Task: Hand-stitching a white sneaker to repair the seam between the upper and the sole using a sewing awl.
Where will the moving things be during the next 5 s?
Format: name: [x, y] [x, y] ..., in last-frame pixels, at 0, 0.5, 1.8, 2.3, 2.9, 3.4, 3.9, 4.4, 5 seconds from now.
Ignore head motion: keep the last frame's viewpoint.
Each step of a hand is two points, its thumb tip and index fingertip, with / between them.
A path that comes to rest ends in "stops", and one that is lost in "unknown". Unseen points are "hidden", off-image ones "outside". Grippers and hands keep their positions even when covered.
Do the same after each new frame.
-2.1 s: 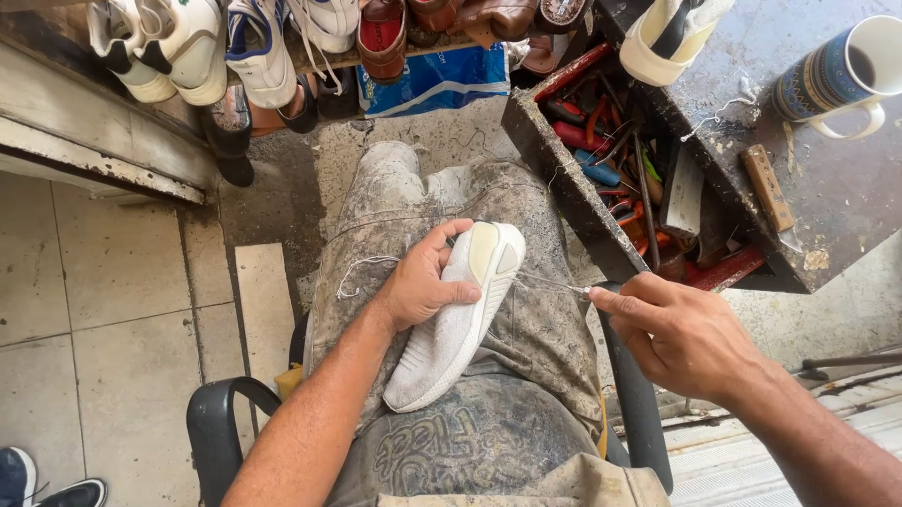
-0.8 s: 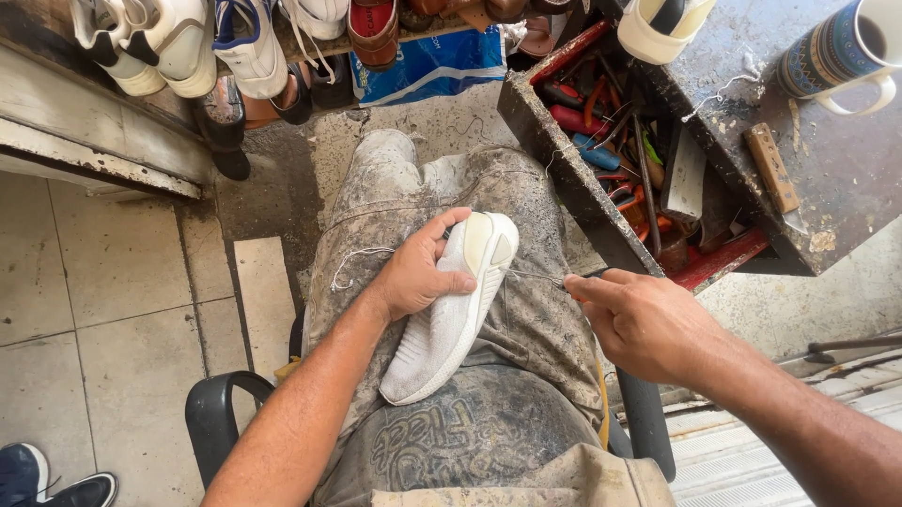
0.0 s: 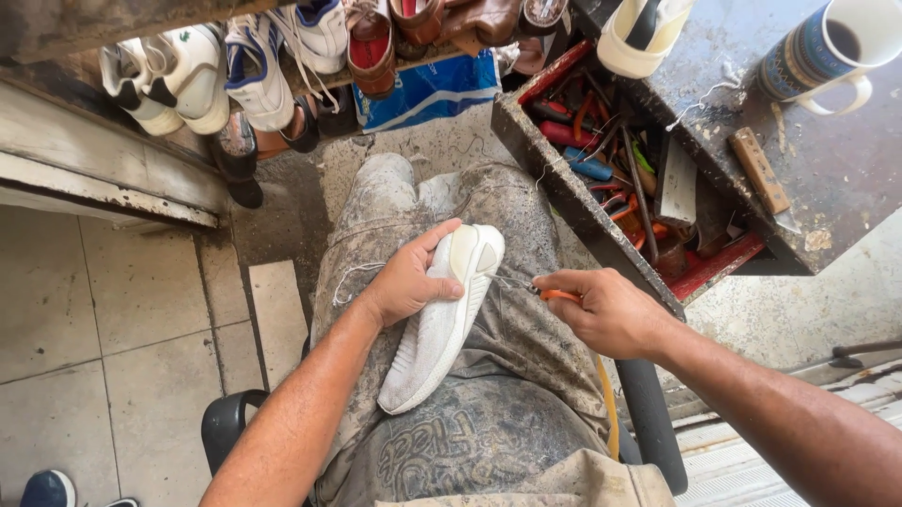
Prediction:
orange-handled sewing awl: [554, 294] [533, 293] hidden hidden hidden hidden hidden hidden hidden
white stitching thread: [355, 275] [354, 275] [341, 266] [342, 284] [337, 281] [340, 280] [325, 285] [330, 292] [330, 292]
left hand: [465, 296]/[458, 223] [462, 296]/[456, 221] [409, 256]/[424, 217] [331, 270]/[335, 269] [436, 281]/[448, 276] [451, 285]/[460, 277] [442, 263]/[448, 263] [456, 269]/[463, 262] [451, 278]/[467, 278]
right hand: [554, 298]/[533, 286] [539, 298]/[519, 288] [501, 282]/[513, 288] stops

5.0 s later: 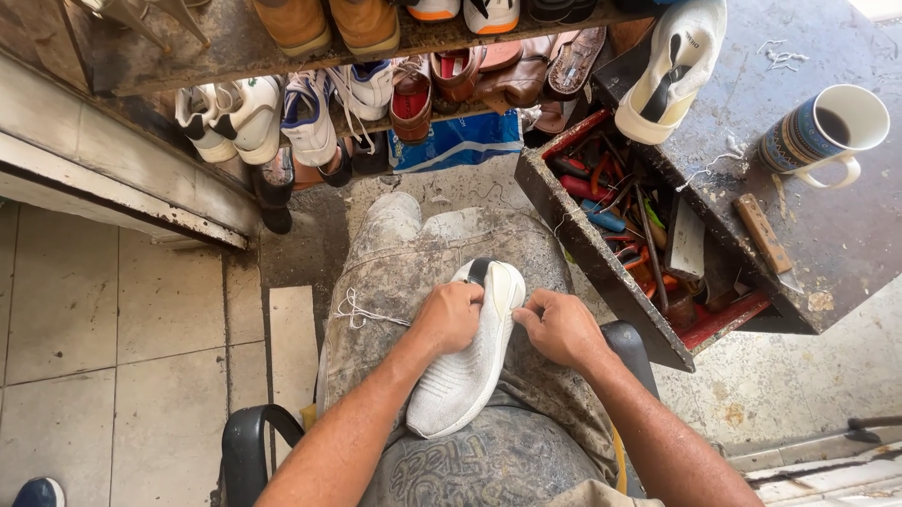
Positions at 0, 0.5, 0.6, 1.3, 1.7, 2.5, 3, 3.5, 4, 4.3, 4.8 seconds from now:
orange-handled sewing awl: hidden [578, 347] [591, 352] [663, 376] [593, 399] [561, 400] stops
white stitching thread: [361, 311] [367, 309] [370, 308] [383, 309] [383, 309] [389, 304] [397, 307] stops
left hand: [473, 308]/[488, 309] [465, 311]/[477, 315] [470, 316]/[480, 320] [468, 316]/[470, 325] [472, 312]/[474, 320] [480, 296]/[493, 299] [518, 305]/[516, 307] [516, 306]/[513, 310] [508, 302]/[507, 307] stops
right hand: [516, 313]/[528, 322] [503, 321]/[517, 318] [508, 326]/[528, 321] [541, 352]/[568, 340] [535, 405]/[517, 391] [529, 306]/[535, 302] [523, 295]/[545, 289] [519, 290]/[544, 283] [517, 304]/[530, 292] [519, 307]/[523, 299] [520, 308]/[525, 299]

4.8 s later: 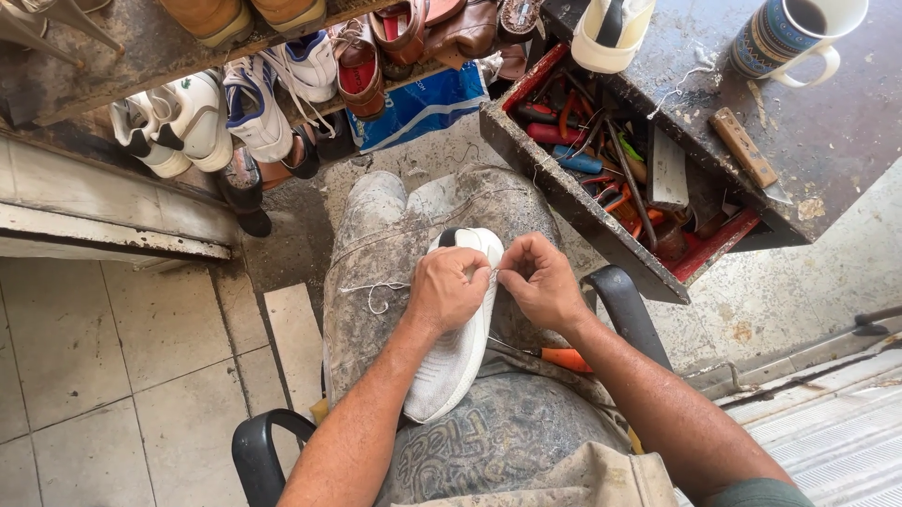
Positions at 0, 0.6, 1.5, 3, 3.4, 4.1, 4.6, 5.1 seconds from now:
left hand: [485, 269]/[484, 276] [491, 269]/[493, 277] [490, 272]/[490, 281] [483, 278]/[471, 255] [484, 279]/[472, 258] [478, 277]/[470, 257] [491, 269]/[499, 271] [496, 272]/[496, 253]
right hand: [501, 272]/[503, 263] [498, 276]/[505, 264] [497, 274]/[509, 263] [518, 285]/[529, 285] [519, 290]/[505, 268] [499, 281]/[502, 242] [508, 277]/[511, 271] [505, 281]/[527, 254]

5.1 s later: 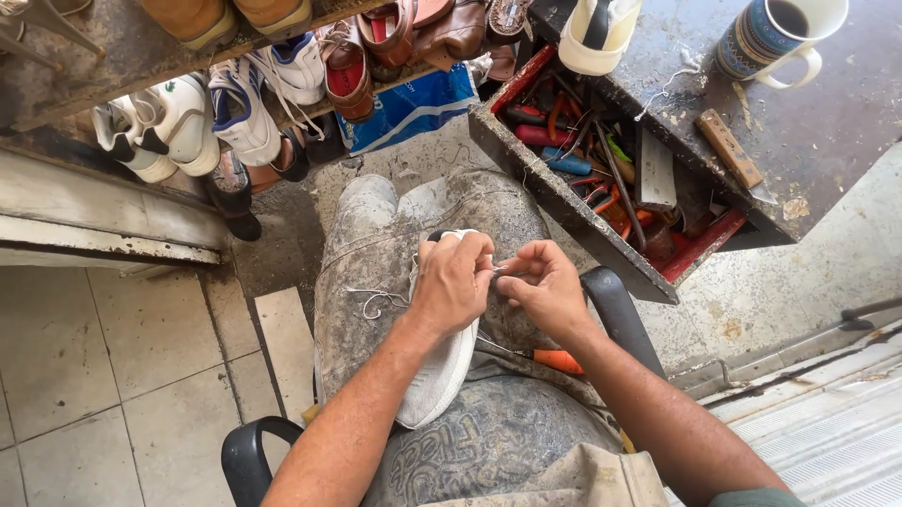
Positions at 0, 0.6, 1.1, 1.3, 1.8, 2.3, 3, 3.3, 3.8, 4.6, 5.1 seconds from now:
left hand: [487, 275]/[487, 257] [479, 267]/[474, 242] [477, 264]/[472, 242] [477, 264]/[472, 243] [477, 263]/[478, 240] [474, 261]/[471, 238] [477, 265]/[477, 246] [481, 274]/[489, 250] [473, 267]/[474, 244] [473, 267]/[467, 261] [466, 254]/[465, 240]
right hand: [497, 284]/[518, 256] [498, 276]/[503, 257] [484, 272]/[503, 244] [497, 267]/[515, 252] [504, 260]/[518, 248] [487, 264]/[500, 256] [491, 272]/[506, 251] [489, 270]/[508, 249] [483, 277]/[506, 245] [483, 270]/[479, 271] [497, 260]/[515, 257]

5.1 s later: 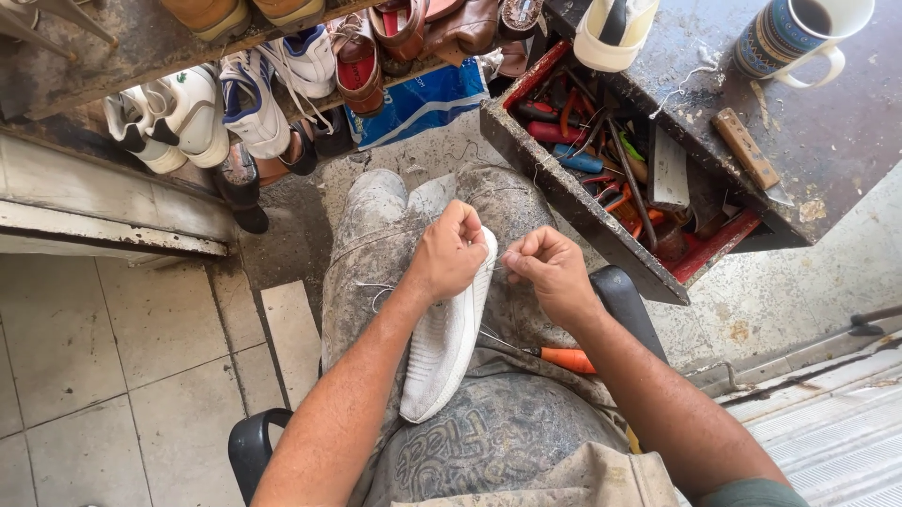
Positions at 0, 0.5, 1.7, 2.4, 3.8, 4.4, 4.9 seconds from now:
white stitching thread: [378, 294] [375, 291] [366, 288] [357, 282] [384, 338] [374, 345] [370, 306]
left hand: [475, 249]/[475, 235] [473, 237]/[476, 221] [431, 287]/[441, 255] [431, 284]/[432, 281] [328, 333]/[322, 359] [310, 352]/[316, 375] [502, 320]/[467, 254]
right hand: [506, 257]/[524, 253] [511, 256]/[501, 271] [520, 272]/[522, 276] [516, 287]/[526, 289] [515, 292]/[529, 292] [516, 290]/[523, 295] [493, 261]/[494, 263]

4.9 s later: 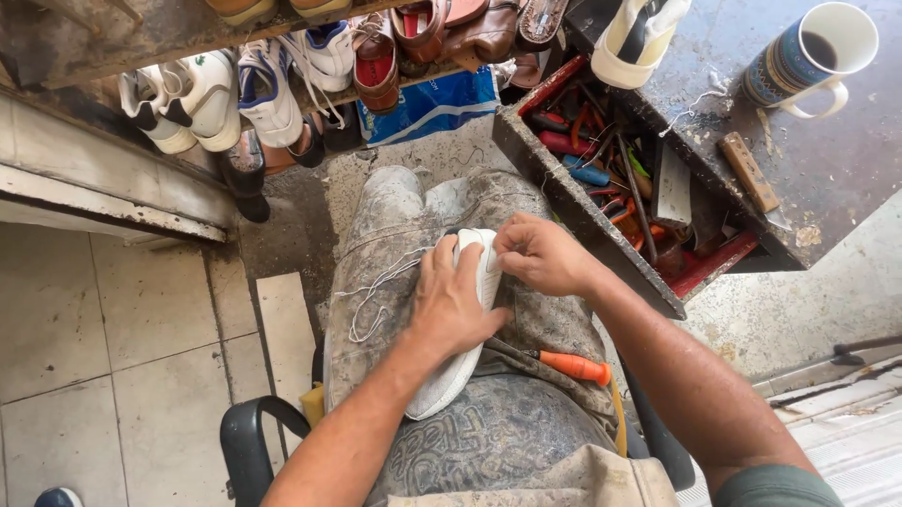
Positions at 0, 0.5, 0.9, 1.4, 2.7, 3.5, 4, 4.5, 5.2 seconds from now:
white knit sneaker: [459, 328] [466, 315] [472, 297] [477, 297] [481, 305] [486, 305] [463, 321] [460, 270] [463, 274]
wooden-handled knife: [753, 177] [740, 163] [761, 161] [596, 259] [559, 262] [563, 264] [558, 274] [597, 204] [499, 229]
white stitching thread: [376, 296] [367, 301] [367, 301] [369, 302] [371, 302] [374, 300] [365, 300] [365, 300] [358, 303]
left hand: [508, 317]/[478, 251] [491, 310]/[492, 255] [500, 303]/[501, 270] [484, 282]/[489, 276] [489, 271]/[481, 286] [500, 281]/[486, 292] [488, 334]/[463, 278] [468, 265]/[480, 246] [449, 247]/[440, 254]
right hand: [502, 259]/[502, 261] [732, 193]/[765, 167] [731, 192]/[747, 166] [579, 265]/[581, 249] [541, 264]/[549, 257] [543, 265]/[551, 261] [542, 302]/[526, 286] [563, 227]/[562, 204] [480, 254]/[502, 242]

